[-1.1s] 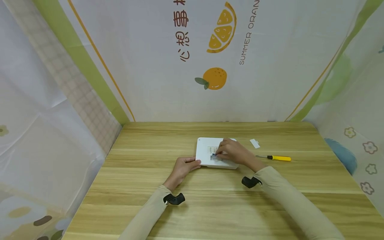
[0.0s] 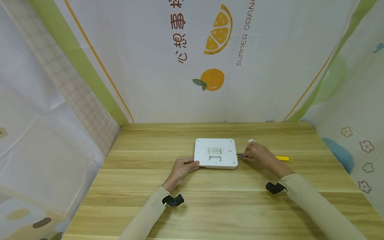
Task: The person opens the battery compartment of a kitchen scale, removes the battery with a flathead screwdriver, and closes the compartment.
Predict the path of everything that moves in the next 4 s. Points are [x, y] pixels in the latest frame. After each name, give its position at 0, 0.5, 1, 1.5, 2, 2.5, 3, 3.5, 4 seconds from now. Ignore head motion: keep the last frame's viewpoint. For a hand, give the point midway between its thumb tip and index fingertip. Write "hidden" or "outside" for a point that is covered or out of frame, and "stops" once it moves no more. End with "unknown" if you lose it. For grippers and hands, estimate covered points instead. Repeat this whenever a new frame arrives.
white battery compartment cover: [251, 141] [251, 141] [251, 141] [253, 144] [253, 143] [254, 140] [254, 136] [236, 137] [226, 155]
right hand: [240, 159] [242, 155] [255, 137] [253, 145] [251, 142] [253, 139] [253, 137] [236, 140] [218, 154]

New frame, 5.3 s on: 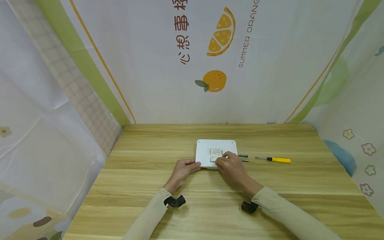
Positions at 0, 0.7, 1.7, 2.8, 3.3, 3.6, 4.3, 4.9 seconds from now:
white kitchen scale: [217, 154] [217, 154] [216, 154] [217, 154] [216, 154] [217, 154] [216, 148] [215, 146]
left hand: [197, 163] [197, 163] [197, 163] [196, 162] [196, 158] [197, 158] [194, 155] [193, 152]
right hand: [213, 164] [213, 163] [213, 163] [234, 156] [230, 160] [231, 162] [232, 156] [233, 154]

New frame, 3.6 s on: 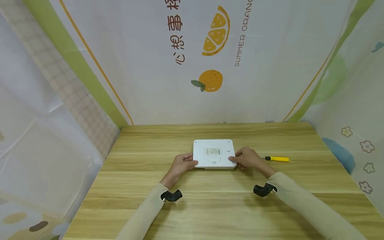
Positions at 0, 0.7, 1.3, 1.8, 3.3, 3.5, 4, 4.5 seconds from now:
white kitchen scale: [214, 154] [213, 148] [213, 146] [214, 148] [215, 164] [214, 164] [215, 167] [215, 168]
left hand: [194, 159] [192, 155] [190, 152] [190, 154] [190, 163] [189, 163] stops
right hand: [229, 162] [229, 156] [230, 154] [229, 154] [233, 157] [233, 158] [234, 161] [233, 163]

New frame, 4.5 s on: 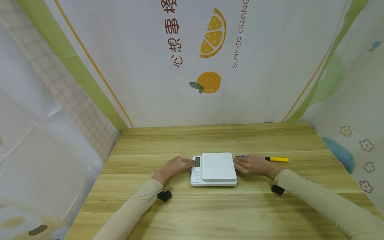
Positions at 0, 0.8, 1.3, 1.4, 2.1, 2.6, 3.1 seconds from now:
white kitchen scale: [214, 169] [214, 171] [213, 170] [213, 170] [213, 168] [210, 165] [211, 160]
left hand: [191, 167] [190, 168] [191, 160] [192, 162] [191, 164] [188, 172] [194, 175]
right hand: [232, 164] [234, 163] [235, 183] [232, 184] [232, 183] [230, 163] [224, 150]

